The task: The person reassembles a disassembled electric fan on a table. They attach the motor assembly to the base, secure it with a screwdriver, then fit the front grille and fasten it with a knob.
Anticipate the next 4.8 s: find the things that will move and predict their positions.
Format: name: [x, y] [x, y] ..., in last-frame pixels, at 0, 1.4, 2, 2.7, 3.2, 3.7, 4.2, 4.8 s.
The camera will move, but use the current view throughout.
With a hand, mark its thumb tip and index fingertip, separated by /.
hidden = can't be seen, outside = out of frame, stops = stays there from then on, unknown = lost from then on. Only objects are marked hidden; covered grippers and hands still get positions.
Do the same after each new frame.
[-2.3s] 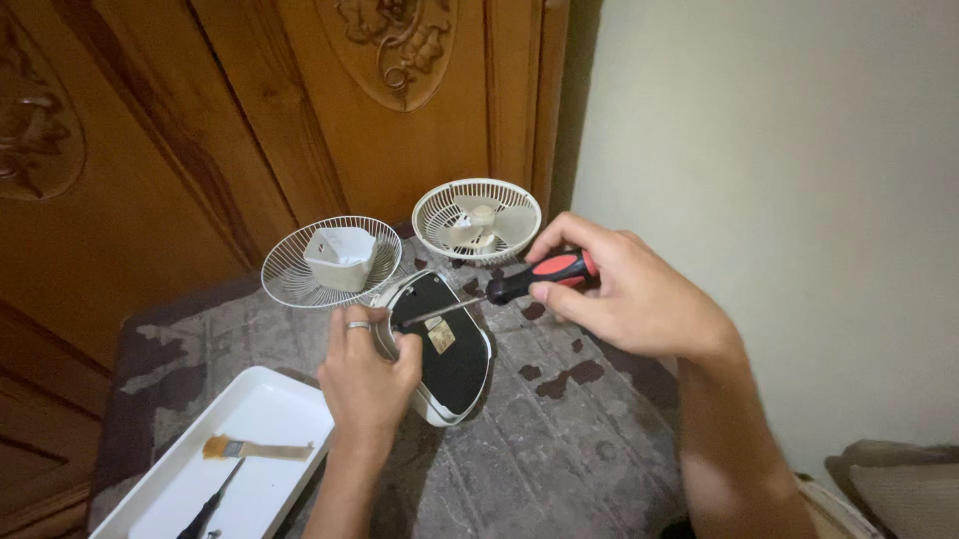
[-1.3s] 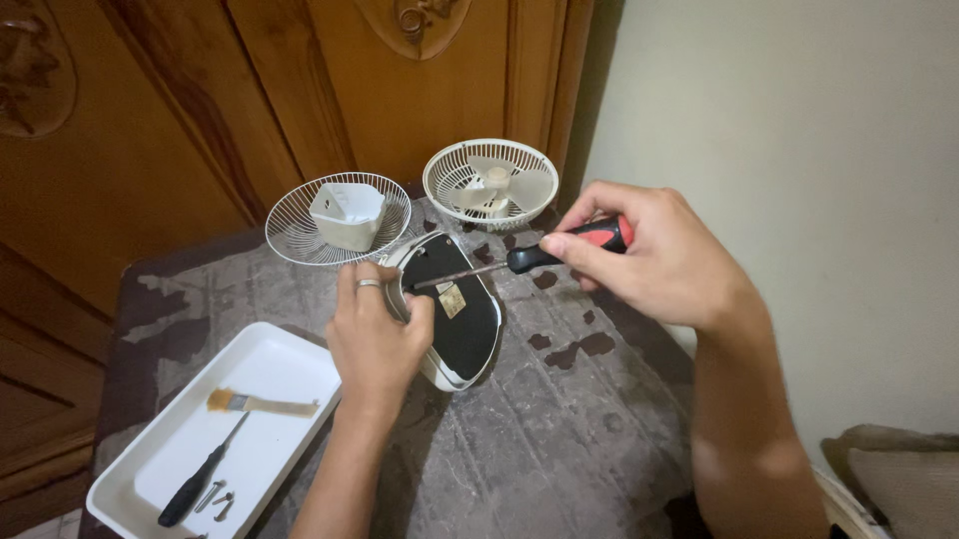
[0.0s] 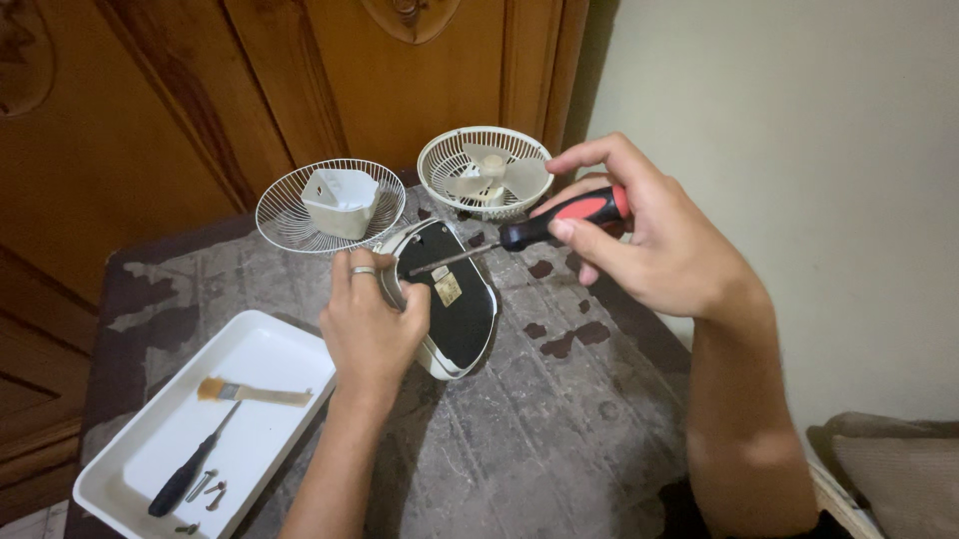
red and black screwdriver: [520, 235] [528, 260] [526, 256] [537, 248] stops
right hand: [558, 227]/[553, 175] [569, 268]/[553, 220] [595, 237]/[569, 167] [605, 237]/[575, 178] [587, 232]/[569, 183] [570, 224]/[569, 222] [575, 239]/[566, 205] [572, 244]/[565, 197]

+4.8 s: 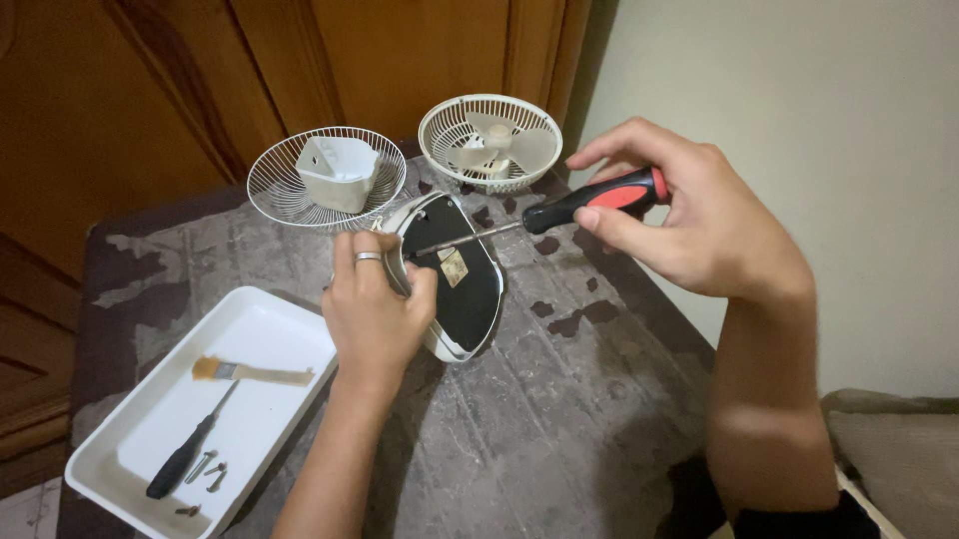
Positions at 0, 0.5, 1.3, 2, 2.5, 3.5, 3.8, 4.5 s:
red and black screwdriver: [542, 219] [546, 226] [546, 232] [544, 238] [535, 223] [537, 230] [538, 227] [617, 173]
right hand: [585, 216]/[577, 166] [592, 231]/[587, 171] [591, 247]/[593, 192] [598, 249]/[592, 172] [572, 216]/[584, 192] [565, 239]/[554, 167] [574, 233]/[554, 162] [666, 92]/[644, 98]

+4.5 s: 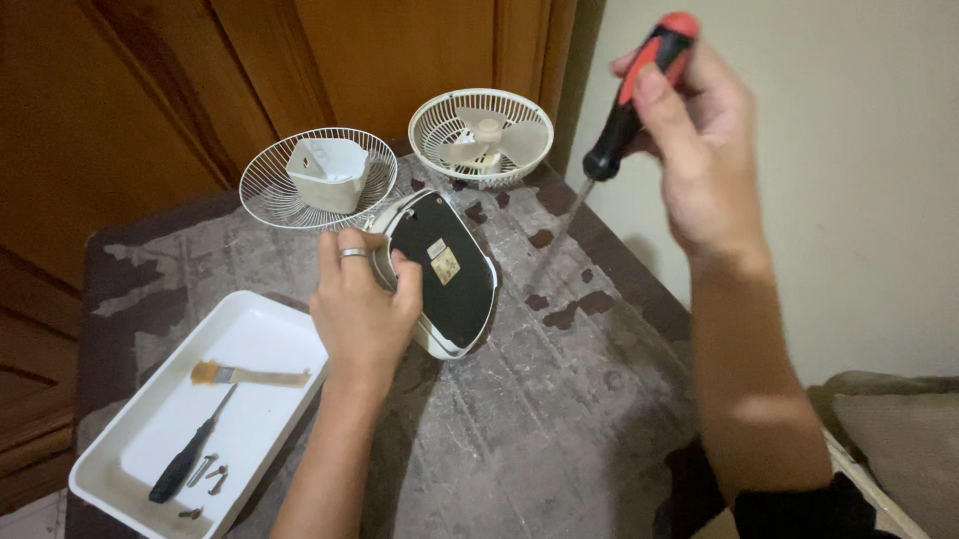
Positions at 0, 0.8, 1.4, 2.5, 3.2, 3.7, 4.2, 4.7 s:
red and black screwdriver: [602, 159] [520, 256] [521, 266] [534, 260] [506, 234] [501, 225] [521, 258] [519, 254]
white fan base with neck: [441, 273] [435, 277] [443, 276] [449, 295] [472, 276] [472, 269] [435, 312] [418, 311]
left hand: [396, 255]/[377, 246] [396, 267]/[382, 231] [399, 268]/[389, 220] [433, 281]/[398, 220] [531, 329]/[518, 260] [518, 323]/[505, 262] [427, 315]/[383, 274] [397, 312]/[349, 276]
right hand: [648, 74]/[627, 81] [483, 209]/[469, 218] [480, 234]/[479, 234] [493, 222]/[477, 221] [489, 214]/[469, 219] [489, 215]/[470, 220] [488, 221]/[467, 218] [476, 233]/[454, 220]

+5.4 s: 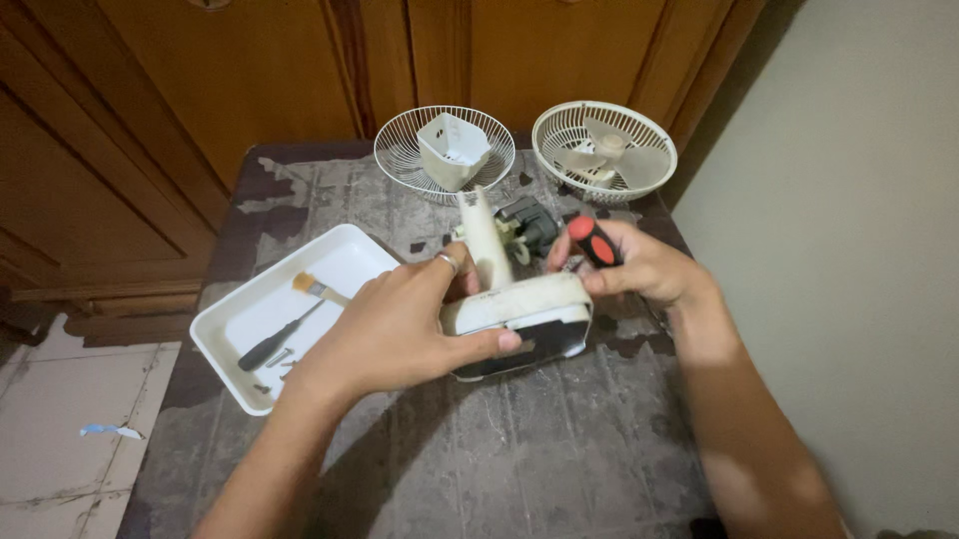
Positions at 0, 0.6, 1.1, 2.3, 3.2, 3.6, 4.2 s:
red and black screwdriver: [605, 260] [521, 302] [583, 248] [618, 281] stops
white fan base with neck: [509, 307] [456, 327] [447, 317] [459, 325] [479, 321] [534, 313] [533, 324]
grey fan motor assembly: [524, 229] [524, 229] [524, 229] [524, 229] [604, 152] hidden hidden
left hand: [511, 346]/[460, 294] [449, 277]/[440, 216] [423, 289]/[406, 194] [440, 293]/[426, 197] [463, 317]/[477, 211] [517, 305]/[515, 227] [528, 300]/[494, 213]
right hand: [587, 290]/[561, 260] [486, 325]/[467, 300] [552, 251]/[568, 251] [521, 257]/[562, 196] [608, 182]/[654, 140] [653, 151]/[746, 68] [592, 206]/[664, 112]

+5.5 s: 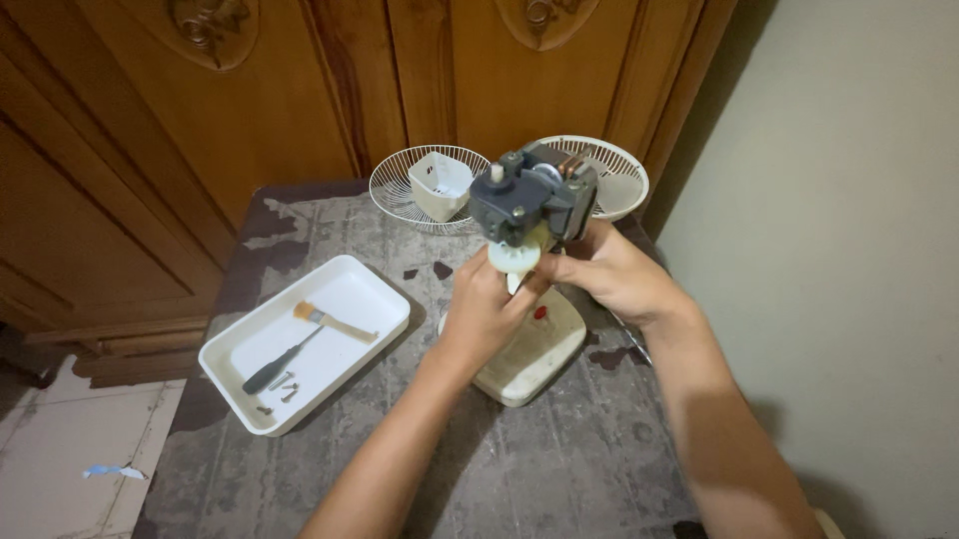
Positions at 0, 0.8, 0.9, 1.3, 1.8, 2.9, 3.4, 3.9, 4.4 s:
white fan base with neck: [527, 341] [509, 326] [501, 324] [501, 324] [504, 324] [523, 334] [522, 331] [512, 332] [502, 337]
grey fan motor assembly: [533, 204] [546, 177] [573, 170] [584, 182] [581, 187] [530, 200] [549, 176] [542, 169] [527, 167]
left hand: [547, 276]/[537, 256] [502, 276]/[482, 232] [497, 282]/[481, 234] [495, 282]/[479, 246] [498, 287]/[483, 248] [515, 293]/[493, 252] [512, 272]/[499, 231] [507, 264]/[493, 224] [498, 259]/[477, 221]
right hand: [540, 264]/[529, 225] [539, 234]/[521, 206] [555, 222]/[526, 211] [552, 221]/[537, 188] [540, 232]/[521, 218] [509, 253]/[499, 238] [526, 243]/[535, 198] [517, 239]/[524, 201] [506, 231]/[538, 174]

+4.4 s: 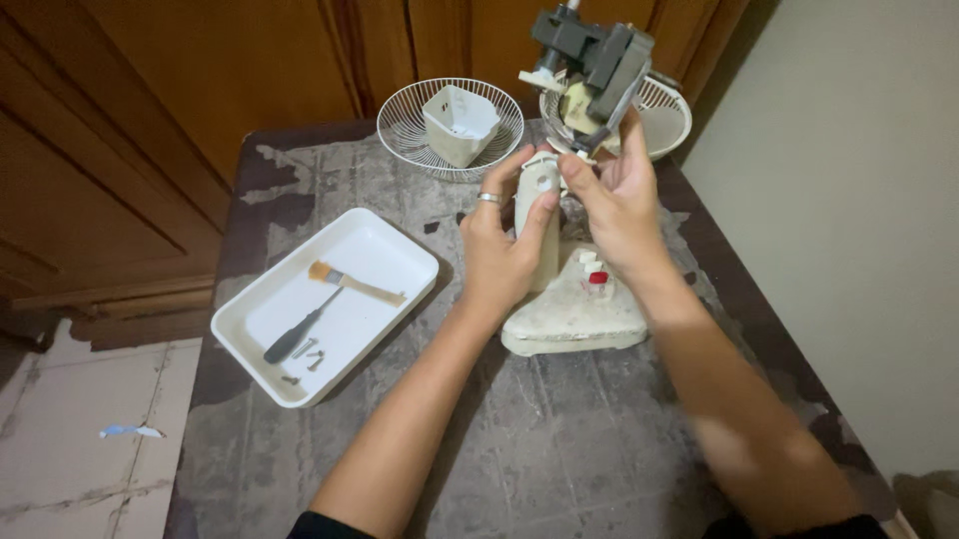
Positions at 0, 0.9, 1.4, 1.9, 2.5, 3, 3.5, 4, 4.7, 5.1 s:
grey fan motor assembly: [593, 75] [562, 59] [551, 75] [558, 82] [564, 72] [565, 59] [555, 58] [560, 61] [561, 62] [565, 77]
left hand: [552, 194]/[527, 148] [555, 191]/[530, 147] [555, 191]/[529, 152] [556, 187]/[531, 152] [555, 187]/[537, 137] [555, 187]/[534, 144] [556, 187]/[534, 148] [557, 191]/[535, 147] [323, 305]/[323, 305] [296, 335]/[298, 337]
right hand: [567, 156]/[602, 87] [556, 148]/[563, 92] [546, 151]/[563, 90] [559, 162]/[571, 89] [579, 144]/[583, 86] [580, 141]/[591, 85] [572, 145]/[578, 86] [578, 148]/[590, 87] [545, 162]/[591, 88] [544, 161]/[587, 89]

